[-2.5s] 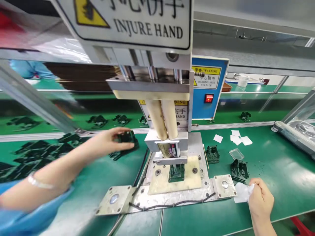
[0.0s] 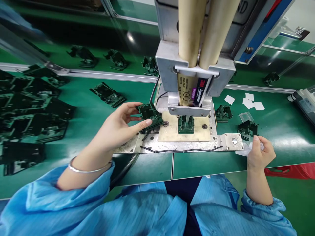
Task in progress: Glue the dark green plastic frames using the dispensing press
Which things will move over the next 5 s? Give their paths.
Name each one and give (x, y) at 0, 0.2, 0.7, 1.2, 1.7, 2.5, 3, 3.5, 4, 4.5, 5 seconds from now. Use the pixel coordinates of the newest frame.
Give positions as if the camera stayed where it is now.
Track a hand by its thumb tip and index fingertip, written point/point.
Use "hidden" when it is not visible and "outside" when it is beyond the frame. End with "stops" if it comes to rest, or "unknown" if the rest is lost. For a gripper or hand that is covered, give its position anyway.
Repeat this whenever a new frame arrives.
dark green plastic frame: (186, 125) (186, 125) (186, 125) (186, 125) (186, 125) (185, 134) (203, 165) (230, 159) (228, 158) (225, 158) (215, 172)
dark green plastic frame: (151, 117) (150, 116) (150, 117) (150, 117) (150, 116) (149, 119) (186, 128) (187, 123) stops
white wiping cloth: (247, 149) (247, 149) (247, 149) (246, 149) (248, 149) (201, 131) (222, 162) (246, 167) (242, 167) (238, 166) (234, 176)
left hand: (153, 120)/(143, 105) (153, 120)/(144, 105) (152, 121)/(144, 105) (151, 121)/(143, 105) (151, 120)/(145, 105) (150, 118)/(144, 107) (191, 131)/(188, 120) (188, 131)/(185, 114) (188, 132)/(184, 109) (139, 154)/(136, 134) (156, 170)/(149, 146)
right hand: (256, 137)/(254, 138) (256, 137)/(254, 137) (256, 138)/(255, 137) (256, 138)/(254, 137) (256, 138)/(254, 138) (183, 141)/(188, 130) (202, 175)/(208, 160) (229, 164)/(235, 152) (225, 164)/(236, 150) (221, 165)/(233, 150) (216, 188)/(222, 157)

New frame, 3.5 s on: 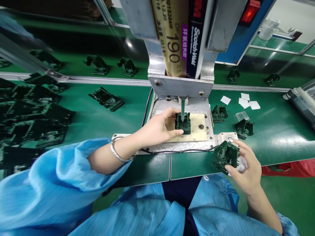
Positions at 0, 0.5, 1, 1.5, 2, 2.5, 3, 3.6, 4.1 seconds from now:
dark green plastic frame: (226, 157) (224, 156) (222, 157) (210, 170) (203, 181) (192, 198) (176, 222) (176, 219) (169, 192)
white wiping cloth: (241, 165) (238, 165) (234, 164) (228, 173) (228, 175) (185, 203) (207, 170) (193, 197) (240, 162)
left hand: (184, 132)/(181, 115) (184, 133)/(180, 110) (137, 156)/(133, 136) (153, 170)/(145, 146) unknown
right hand: (225, 163)/(231, 150) (221, 163)/(231, 149) (217, 164)/(229, 149) (211, 186)/(217, 156) (236, 165)/(228, 153) (182, 193)/(175, 194) (204, 157)/(203, 154) (180, 191)/(178, 194) (239, 150)/(243, 149)

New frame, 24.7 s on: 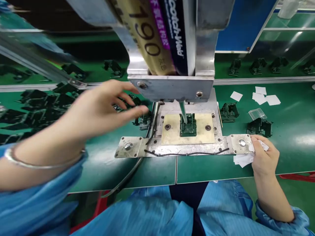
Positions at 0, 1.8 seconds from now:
white wiping cloth: (249, 155) (250, 148)
right hand: (252, 139)/(250, 138) (246, 139)/(240, 140)

